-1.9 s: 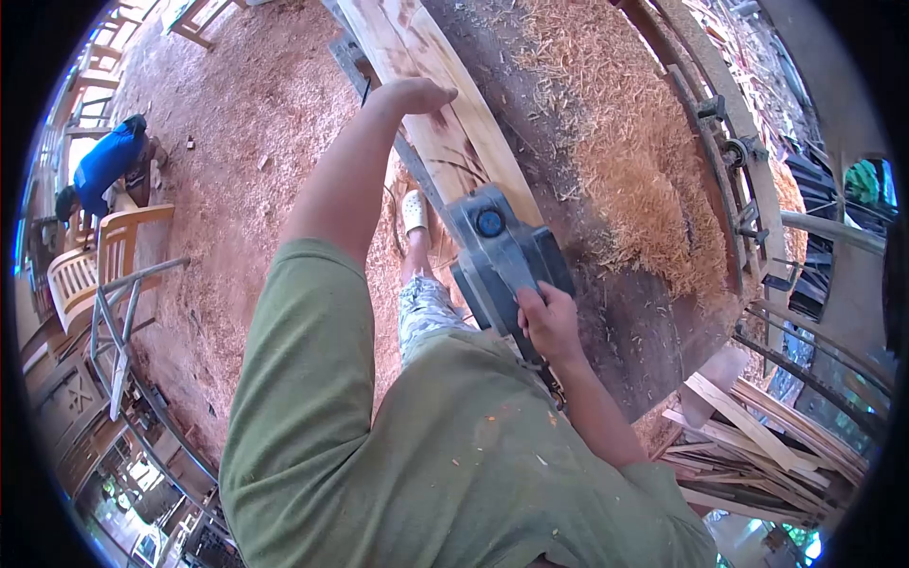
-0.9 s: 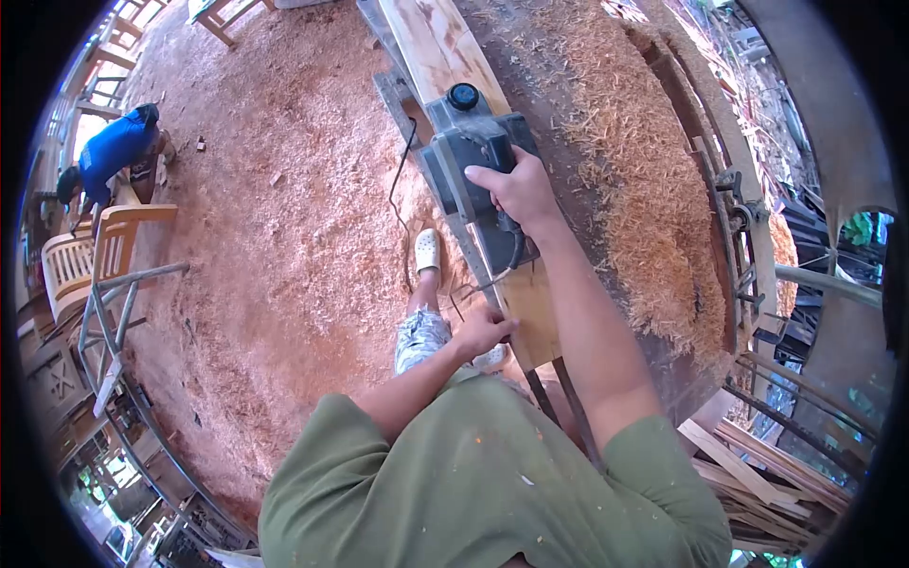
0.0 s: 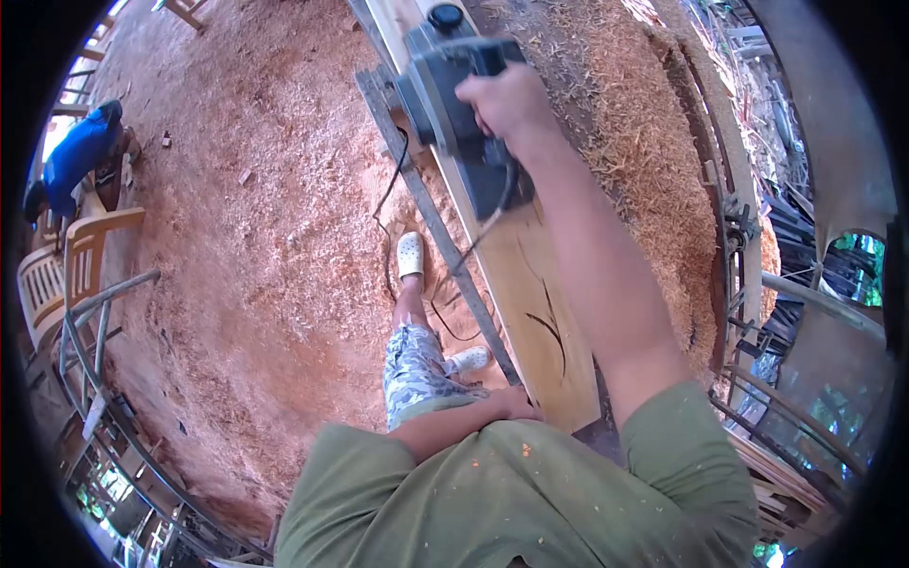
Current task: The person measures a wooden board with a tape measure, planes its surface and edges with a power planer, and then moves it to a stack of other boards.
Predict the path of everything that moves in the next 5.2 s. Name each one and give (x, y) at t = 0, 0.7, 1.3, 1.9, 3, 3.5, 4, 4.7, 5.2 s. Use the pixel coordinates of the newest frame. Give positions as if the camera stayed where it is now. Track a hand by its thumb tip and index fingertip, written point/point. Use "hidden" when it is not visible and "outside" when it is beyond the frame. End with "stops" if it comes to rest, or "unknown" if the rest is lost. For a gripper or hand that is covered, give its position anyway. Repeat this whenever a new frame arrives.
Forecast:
gray-blue electric power planer: (463, 97) (520, 213) (478, 121) outside (592, 399) (601, 421) (592, 303) (535, 145) (607, 381)
left hand: (542, 419)/(539, 397) (492, 405)/(478, 384) (537, 392)/(512, 399) (534, 401)/(528, 394) (450, 168)/(449, 180) (451, 171)/(445, 184) (439, 177)/(445, 181) stops
right hand: (464, 90)/(473, 96) (544, 238)/(529, 245) (497, 107)/(487, 145) outside (607, 421)/(599, 430) (623, 459)/(608, 457) (614, 313)/(593, 331) (551, 47)/(537, 102) (631, 406)/(610, 404)

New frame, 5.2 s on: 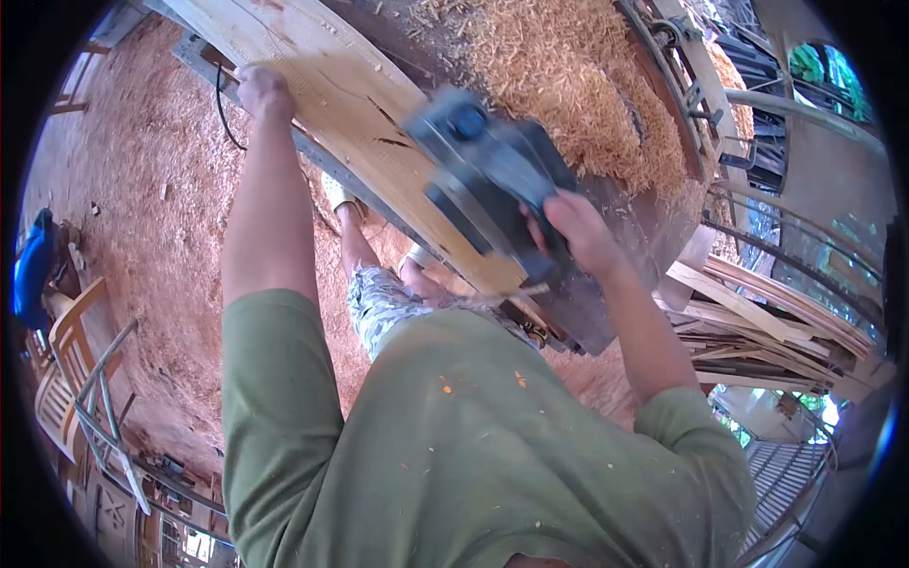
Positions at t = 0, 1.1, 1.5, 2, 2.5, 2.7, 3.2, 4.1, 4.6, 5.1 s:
gray-blue electric power planer: (497, 177) (459, 250) (327, 130) (217, 42) outside hidden hidden (513, 243) (446, 165) (280, 9)
left hand: (238, 71)/(262, 80) (296, 31)/(254, 28) (289, 4)/(271, 22) (427, 173)/(429, 158) (439, 161)/(441, 144) (444, 168)/(448, 134) (431, 169)/(436, 159) (247, 112)/(273, 124) (240, 67)/(262, 86) (210, 140)/(235, 132)
right hand: (547, 199)/(527, 214) (482, 302)/(489, 300) (333, 131)/(353, 169) (212, 18)/(232, 52) unknown

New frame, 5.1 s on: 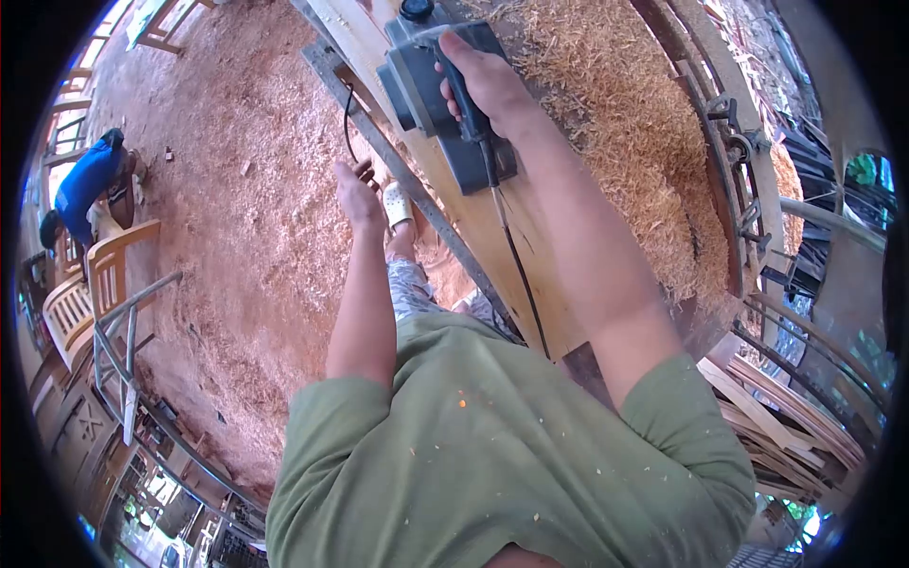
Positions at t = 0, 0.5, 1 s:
gray-blue electric power planer: (443, 85) (570, 314) (560, 335)
left hand: (333, 163)/(353, 159) (310, 197)/(343, 191) (436, 109)/(422, 118)
right hand: (449, 45)/(445, 82) (597, 348)/(586, 348) (578, 372)/(568, 372)

